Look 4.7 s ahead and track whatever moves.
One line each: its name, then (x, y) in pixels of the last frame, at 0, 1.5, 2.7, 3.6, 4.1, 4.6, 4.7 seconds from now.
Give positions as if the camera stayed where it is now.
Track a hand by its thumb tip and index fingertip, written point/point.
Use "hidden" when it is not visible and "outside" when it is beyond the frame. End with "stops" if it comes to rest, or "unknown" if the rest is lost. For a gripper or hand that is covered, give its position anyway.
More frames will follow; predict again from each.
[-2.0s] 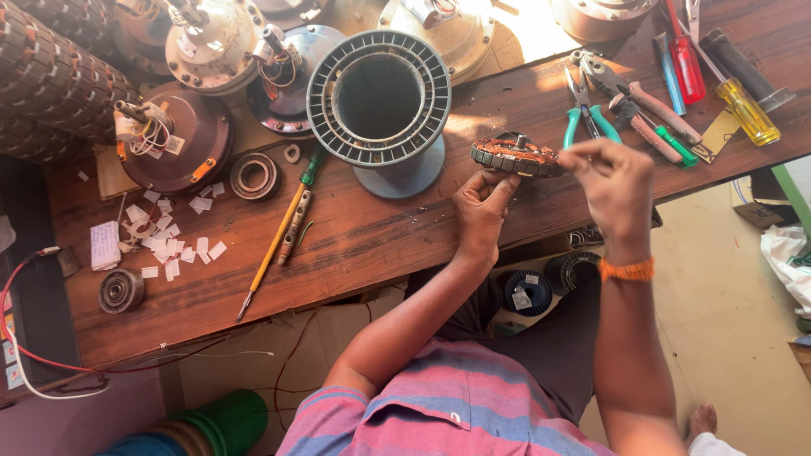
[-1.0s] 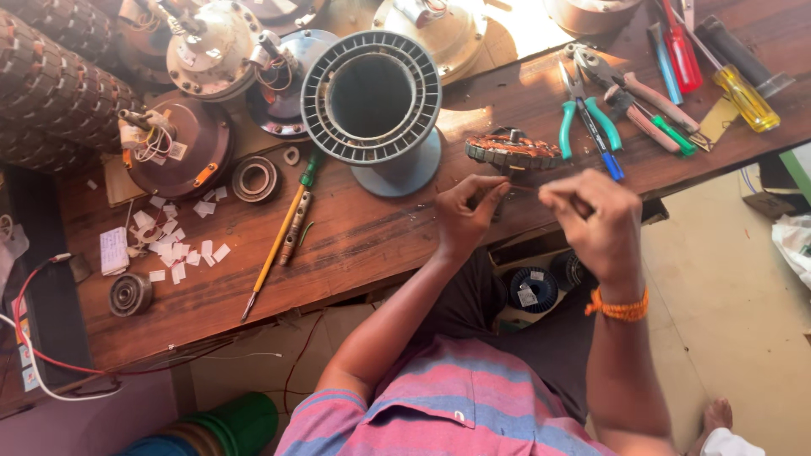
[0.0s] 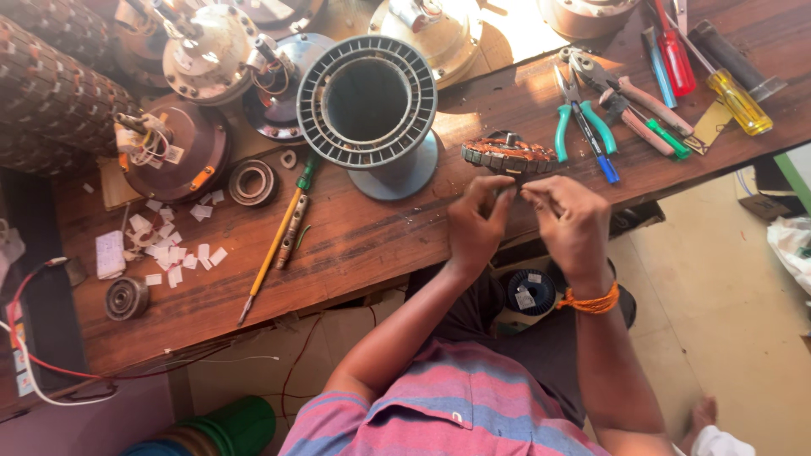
thin copper wire: (520, 189) (545, 178) (510, 139) (516, 194) (525, 203) (512, 136) (518, 134)
right hand: (529, 191)/(529, 186) (553, 174)/(557, 169) (515, 133)/(515, 127) (520, 194)/(521, 189) (537, 210)/(541, 202) (520, 132)/(519, 128) (525, 131)/(523, 126)

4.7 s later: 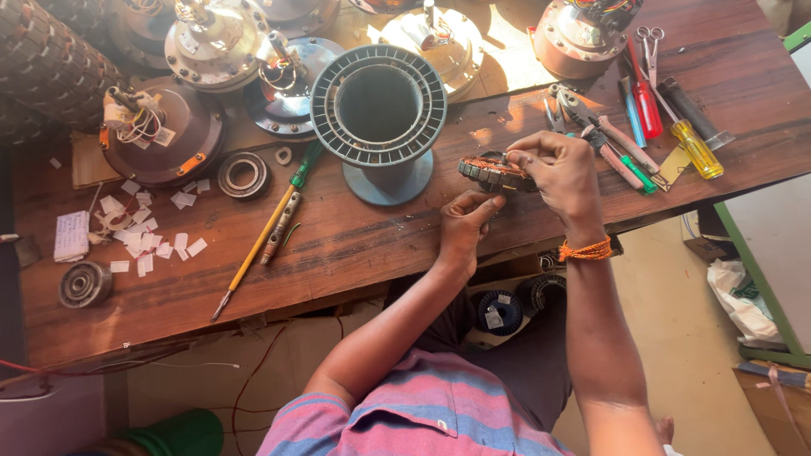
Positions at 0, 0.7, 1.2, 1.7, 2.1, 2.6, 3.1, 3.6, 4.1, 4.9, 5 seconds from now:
thin copper wire: (507, 157) (533, 201) (499, 210) (515, 219) (497, 171) (500, 155) (543, 176) (506, 205) (519, 220) (510, 155) (522, 156)
left hand: (501, 198)/(499, 200) (503, 193)/(503, 194) (490, 213)/(497, 194) (499, 210)/(494, 203) (488, 199)/(486, 203) (493, 192)/(490, 198) (520, 212)/(517, 179) (507, 200)/(523, 170) (499, 206)/(499, 200) (497, 186)/(497, 191) (499, 185)/(500, 188)
right hand: (514, 155)/(512, 151) (545, 203)/(546, 198) (505, 213)/(507, 208) (531, 227)/(532, 220) (501, 169)/(507, 164) (509, 153)/(507, 150) (549, 175)/(551, 171) (512, 205)/(514, 200) (530, 227)/(532, 219) (519, 155)/(519, 152) (529, 156)/(530, 153)

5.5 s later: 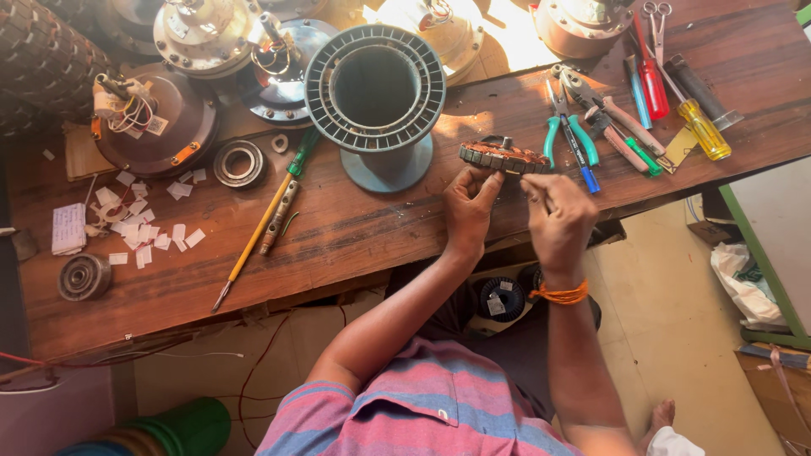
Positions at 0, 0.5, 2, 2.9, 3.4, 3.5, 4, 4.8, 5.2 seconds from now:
copper-wound fan stator: (503, 157) (503, 157) (510, 161) (495, 156) (503, 158) (505, 158) (518, 165) (508, 157) (506, 154)
thin copper wire: (520, 180) (522, 205) (507, 200) (513, 174) (522, 127) (542, 132) (557, 184) hidden hidden
left hand: (501, 172)/(501, 176) (504, 198)/(510, 186) (501, 188)/(521, 177) (504, 193)/(502, 185) (497, 179)/(498, 180) (501, 178)/(497, 174) (510, 188)/(526, 137) (482, 170)/(505, 137) (473, 208)/(486, 191)
right hand: (527, 184)/(530, 177) (529, 209)/(532, 202) (511, 197)/(512, 195) (521, 171)/(527, 168) (530, 122)/(531, 119) (548, 129)/(548, 127) (568, 188)/(570, 189) (493, 195)/(491, 183) (499, 186)/(494, 175)

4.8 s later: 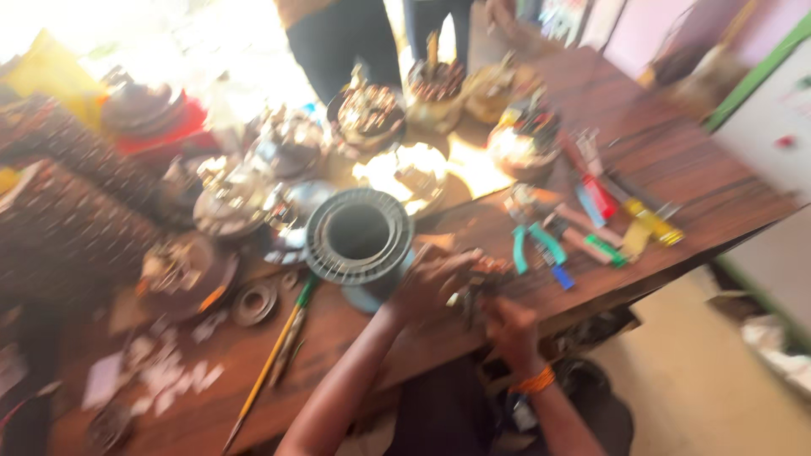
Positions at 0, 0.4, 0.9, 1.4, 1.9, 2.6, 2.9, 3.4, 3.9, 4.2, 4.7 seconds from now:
thin copper wire: hidden hidden hidden hidden hidden hidden hidden hidden (485, 306) (499, 318) (489, 306)
left hand: (467, 282)/(478, 252) (465, 318)/(472, 301) (478, 327)/(470, 324) (476, 311)/(491, 294) (464, 308)/(479, 288) (468, 304)/(479, 294) (466, 306)/(478, 292) (465, 311)/(477, 293) (467, 318)/(481, 301) (478, 319)/(488, 308) (483, 312)/(487, 295)
right hand: (481, 303)/(477, 293) (484, 294)/(477, 285) (479, 303)/(478, 293) (477, 312)/(476, 304) (473, 306)/(475, 308) (482, 313)/(483, 316) (482, 315)/(486, 319) (488, 315)/(487, 320) (502, 310)/(490, 307) (506, 323)/(507, 316) (490, 302)/(488, 306)

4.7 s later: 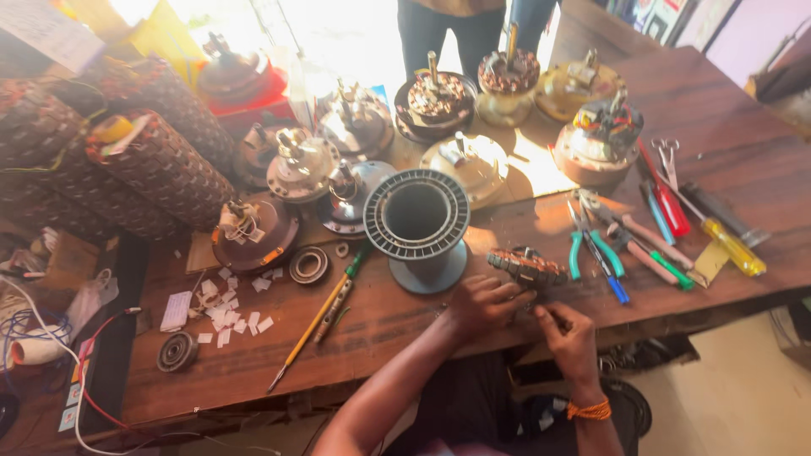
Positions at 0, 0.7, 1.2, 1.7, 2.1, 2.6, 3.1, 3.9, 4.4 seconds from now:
thin copper wire: (533, 307) (548, 307) (559, 300) (571, 293) (581, 287) (521, 320) (542, 308) (570, 292) (531, 312)
left hand: (526, 312)/(533, 295) (512, 309)/(520, 299) (518, 289)/(521, 286) (522, 288)/(517, 282) (528, 291)/(540, 250) (519, 293)/(540, 281) (511, 302)/(507, 297) (534, 287)/(532, 290) (519, 301)/(534, 289)
right hand: (534, 303)/(532, 307) (573, 312)/(570, 306) (538, 245)/(536, 242) (570, 229)/(572, 225) (595, 288)/(595, 285) (522, 326)/(526, 321) (566, 311)/(564, 306) (582, 297)/(582, 292) (539, 321)/(538, 315)

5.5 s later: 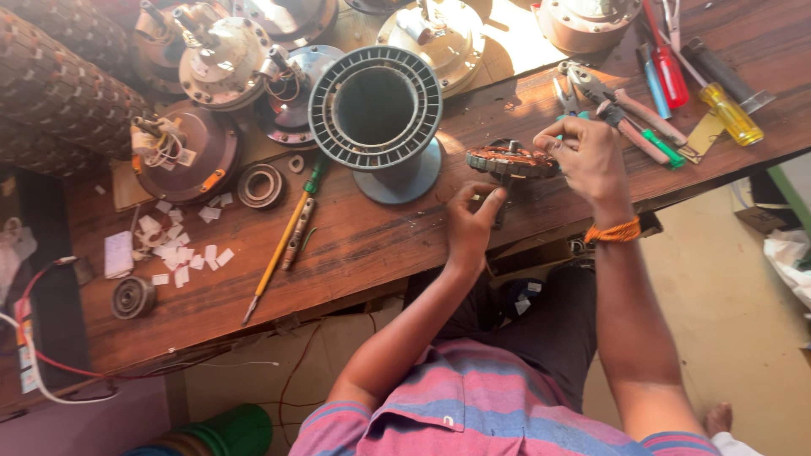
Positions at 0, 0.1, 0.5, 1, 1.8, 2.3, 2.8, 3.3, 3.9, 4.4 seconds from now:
thin copper wire: (533, 143) (541, 149) (522, 195) hidden hidden hidden hidden hidden hidden (506, 201)
left hand: (506, 185)/(503, 185) (509, 192)/(502, 174) (512, 184)/(528, 144) (500, 172)/(524, 128) (500, 176)/(508, 150) (504, 179)/(514, 150) (507, 173)/(514, 148) (500, 172)/(517, 139) (491, 180)/(516, 169) (481, 203)/(500, 183)
right hand: (538, 140)/(539, 138) (544, 144)/(546, 140) (531, 194)/(535, 189) (502, 181)/(502, 180) (497, 183)/(496, 175) (505, 186)/(501, 178) (501, 183)/(502, 174) (496, 183)/(494, 175) (489, 187)/(489, 176) (511, 205)/(512, 196)

